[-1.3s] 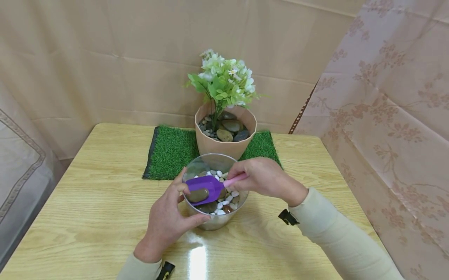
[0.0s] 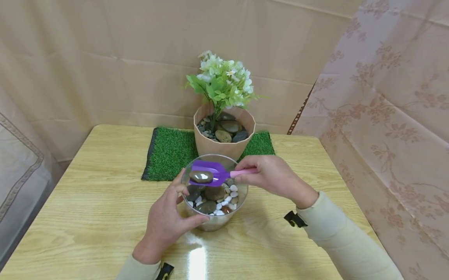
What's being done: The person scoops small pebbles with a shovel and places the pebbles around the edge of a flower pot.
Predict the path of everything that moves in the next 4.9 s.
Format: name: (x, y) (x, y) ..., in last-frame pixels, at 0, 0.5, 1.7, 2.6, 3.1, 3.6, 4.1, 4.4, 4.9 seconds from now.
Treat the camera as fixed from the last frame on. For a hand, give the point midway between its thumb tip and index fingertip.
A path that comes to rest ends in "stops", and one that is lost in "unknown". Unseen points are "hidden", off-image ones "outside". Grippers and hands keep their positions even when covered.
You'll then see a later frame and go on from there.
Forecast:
purple shovel with pink handle: (217, 174) (227, 154) (239, 129) (241, 126) (241, 126) (244, 127) (243, 125) stops
oblong brown stone: (201, 177) (213, 153) (229, 123) (232, 121) (233, 121) (239, 120) hidden hidden hidden
right hand: (236, 177) (247, 162) (252, 138) (252, 134) (253, 134) (255, 135) stops

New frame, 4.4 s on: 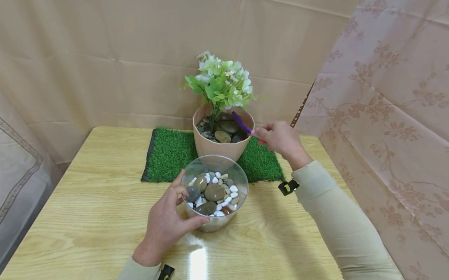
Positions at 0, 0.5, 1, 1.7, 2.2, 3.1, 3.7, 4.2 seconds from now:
purple shovel with pink handle: (243, 124) (244, 124) (244, 124) (247, 122) (246, 123) (238, 151) (231, 175) (228, 185)
right hand: (255, 134) (255, 131) (256, 131) (258, 129) (260, 135) (259, 162) (251, 175) (246, 178)

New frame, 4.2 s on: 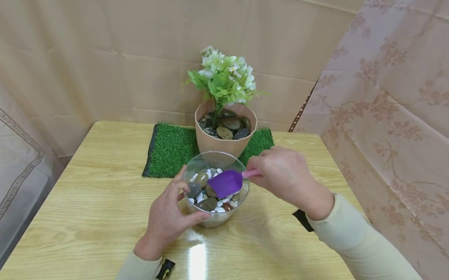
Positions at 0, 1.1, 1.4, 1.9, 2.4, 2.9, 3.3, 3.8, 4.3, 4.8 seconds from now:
purple shovel with pink handle: (230, 182) (223, 190) (225, 188) (223, 192) (221, 195) (218, 196) (216, 192) (214, 188) (217, 184) (221, 178)
dark gray-brown oval stone: (208, 205) (208, 205) (208, 205) (209, 207) (211, 209) (207, 209) (204, 203) (200, 197) (203, 192) (208, 186)
right hand: (248, 175) (241, 179) (243, 180) (243, 186) (241, 188) (236, 190) (235, 189) (234, 186) (238, 182) (243, 178)

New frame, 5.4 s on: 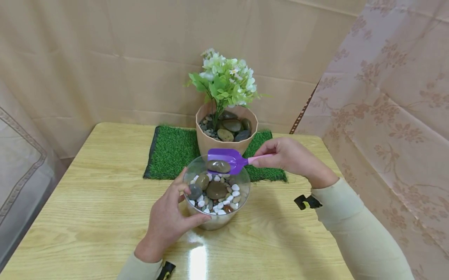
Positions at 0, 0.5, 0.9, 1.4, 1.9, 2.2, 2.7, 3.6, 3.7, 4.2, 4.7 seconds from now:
purple shovel with pink handle: (232, 162) (238, 145) (242, 136) (244, 129) (243, 126) (243, 126) (243, 127) (242, 130) (243, 129) (243, 125) (243, 126)
dark gray-brown oval stone: (219, 166) (225, 149) (229, 137) (232, 132) (231, 129) (232, 130) (232, 132) (233, 139) hidden hidden hidden
right hand: (254, 164) (260, 149) (264, 139) (265, 132) (263, 128) stops

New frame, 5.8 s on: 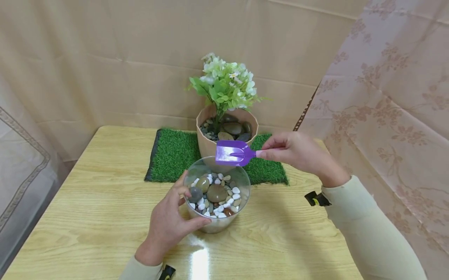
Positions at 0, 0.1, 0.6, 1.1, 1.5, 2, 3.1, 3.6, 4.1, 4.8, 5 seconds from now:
purple shovel with pink handle: (239, 154) (237, 158) (235, 177) (237, 181) (238, 181) (237, 183) (235, 186) (228, 189) (225, 194) (223, 198) (223, 198)
large round tan stone: (217, 193) (217, 193) (217, 193) (217, 193) (217, 193) (217, 193) (213, 197) (211, 196) (212, 198) (210, 202) (209, 203)
left hand: (201, 208) (201, 208) (201, 203) (199, 195) stops
right hand: (261, 155) (260, 160) (255, 176) (261, 176) (259, 174) (256, 177) (257, 181) (246, 186) (244, 190) stops

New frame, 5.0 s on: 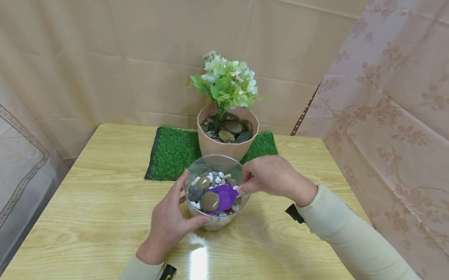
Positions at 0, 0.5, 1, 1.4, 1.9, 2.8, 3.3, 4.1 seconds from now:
purple shovel with pink handle: (224, 197) (223, 198) (222, 197) (222, 196) (227, 186) (238, 146) (242, 133) (236, 135)
large round tan stone: (210, 201) (206, 204) (204, 201) (204, 199) (208, 188) (220, 143) (225, 129) (220, 132)
right hand: (245, 191) (245, 192) (245, 192) (246, 192) (252, 183) (262, 151) (264, 139) (255, 137)

